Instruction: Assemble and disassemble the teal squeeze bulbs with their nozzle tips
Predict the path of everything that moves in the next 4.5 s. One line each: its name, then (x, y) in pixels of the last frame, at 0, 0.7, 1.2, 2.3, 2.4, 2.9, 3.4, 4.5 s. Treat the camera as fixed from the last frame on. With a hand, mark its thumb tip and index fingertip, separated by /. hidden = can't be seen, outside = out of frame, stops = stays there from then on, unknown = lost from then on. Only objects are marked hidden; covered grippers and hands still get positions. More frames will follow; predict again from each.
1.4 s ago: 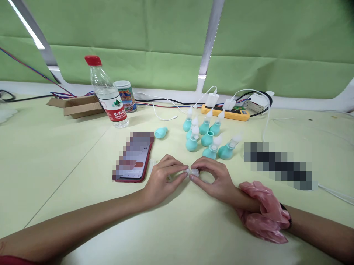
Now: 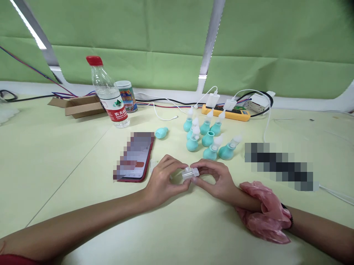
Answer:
teal squeeze bulb: (208, 139) (208, 139) (208, 139) (208, 139) (208, 139) (208, 139) (211, 129) (198, 173)
right hand: (192, 180)/(191, 171) (192, 181)/(190, 173) (193, 181)/(191, 172) (192, 181)/(191, 174) (192, 181)/(191, 171) (214, 122)/(217, 122) (215, 129)/(215, 127) (192, 178)/(190, 167)

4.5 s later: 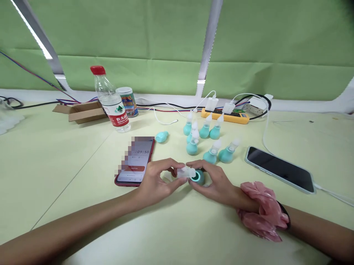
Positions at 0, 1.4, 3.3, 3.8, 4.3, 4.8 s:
teal squeeze bulb: (198, 177) (209, 185) (176, 167) stops
clear plastic connector: (186, 172) (192, 188) (176, 157) stops
white nozzle tip: hidden hidden (169, 179) (174, 175) (176, 150) (176, 151)
left hand: (187, 180)/(185, 170) (192, 194)/(201, 186) (163, 177)/(166, 178) (174, 176)/(175, 177) (177, 154)/(178, 150) (178, 156)/(180, 151)
right hand: (192, 182)/(190, 171) (199, 203)/(193, 184) unknown

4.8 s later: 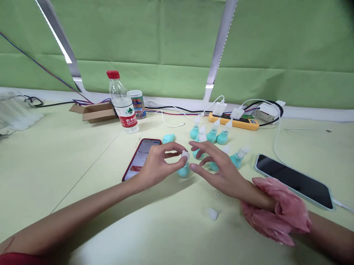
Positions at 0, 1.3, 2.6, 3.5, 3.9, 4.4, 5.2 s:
teal squeeze bulb: (184, 170) (182, 184) (184, 188) (181, 157) (178, 147) stops
teal squeeze bulb: (168, 138) (168, 138) (168, 138) (168, 138) (168, 139) (168, 139) (190, 178)
clear plastic connector: (185, 161) (200, 183) (199, 187) (189, 154) (180, 139) stops
white nozzle tip: (185, 155) (217, 184) (210, 189) (195, 153) (182, 133) (179, 133) (179, 133)
left hand: (187, 159)/(189, 154) (203, 192)/(199, 182) (201, 194)/(194, 186) (193, 159)/(189, 156) (184, 142)/(182, 141) (169, 134)/(172, 126) (191, 186)/(199, 162)
right hand: (193, 167)/(188, 146) (216, 190)/(213, 183) (214, 200)/(214, 194) (217, 176)/(214, 169) (218, 179)/(215, 185) (221, 200)/(210, 189) (220, 193)/(216, 199)

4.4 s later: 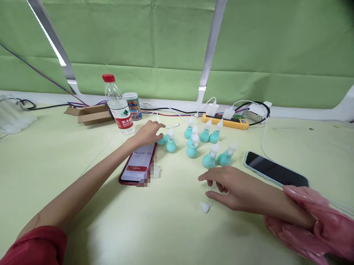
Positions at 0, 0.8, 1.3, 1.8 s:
teal squeeze bulb: (162, 139) (182, 174) (185, 177) (185, 177)
clear plastic connector: (157, 172) hidden hidden (180, 166)
left hand: (163, 134)/(166, 127) (183, 182)/(190, 160) (162, 171)/(169, 155) (180, 176)/(185, 159)
right hand: (210, 193)/(200, 184) (210, 188)/(206, 193) (204, 188)/(199, 192) (204, 183)/(202, 177)

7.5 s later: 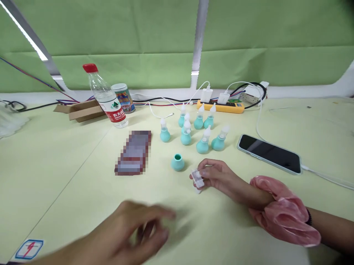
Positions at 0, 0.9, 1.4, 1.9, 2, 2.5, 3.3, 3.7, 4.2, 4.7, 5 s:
clear plastic connector: (198, 179) (198, 172) (197, 170) (199, 166) (199, 166) (199, 169) (199, 162) (199, 164) (193, 155) (194, 157) (193, 159)
white nozzle tip: (198, 189) (198, 189) (198, 189) (198, 189) (198, 189) (198, 189) (198, 189) (186, 162) (179, 158) (175, 155) (176, 155)
left hand: (169, 220)/(178, 209) (190, 176)/(192, 171) (186, 177)/(198, 168) (186, 179)/(199, 162) (185, 181)/(198, 163) (184, 184)/(199, 166) (194, 196)/(202, 191) (181, 167)/(186, 159) (169, 150)/(178, 151) (187, 170)/(189, 159) (188, 172)/(191, 158)
right hand: (202, 171)/(203, 173) (196, 179)/(194, 166) (196, 177)/(193, 169) (197, 174)/(194, 165) (197, 173)/(194, 164) (198, 176)/(193, 166) (197, 167)/(197, 160) (196, 170)/(195, 163) (193, 161)/(193, 152) (193, 163)/(193, 154) (193, 165)/(192, 157)

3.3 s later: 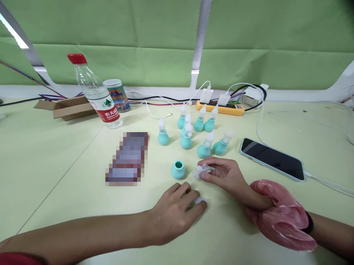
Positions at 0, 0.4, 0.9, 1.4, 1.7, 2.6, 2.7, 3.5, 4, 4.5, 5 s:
teal squeeze bulb: (178, 170) (178, 170) (178, 170) (180, 173) (181, 174) (177, 186) (177, 187) (181, 186) (180, 184) (181, 184) (183, 195)
clear plastic connector: (202, 171) (202, 173) (197, 164) (197, 166) (196, 168) (192, 183) (192, 183) (193, 183) (193, 181) (191, 183) (199, 194)
white nozzle tip: (200, 201) (190, 173) (180, 166) (174, 161) (175, 162) (175, 167) (175, 168) (177, 169) (176, 167) (175, 165) (182, 176)
left hand: (197, 209)/(206, 204) (184, 180)/(192, 172) (168, 156)/(178, 158) (188, 179)/(191, 167) (189, 182)/(192, 165) (185, 189)/(184, 183) (188, 190)/(186, 182) (190, 190)/(182, 179) (190, 189)/(184, 177) (188, 187)/(185, 172) (193, 203)/(193, 182)
right hand: (201, 177)/(199, 168) (199, 180)/(197, 171) (197, 171)/(197, 160) (196, 173)/(197, 162) (196, 175)/(195, 165) (199, 189)/(192, 186) (198, 189)/(190, 186) (191, 189)/(185, 175) (190, 189)/(186, 178) (193, 182)/(190, 185) (192, 179)/(183, 168)

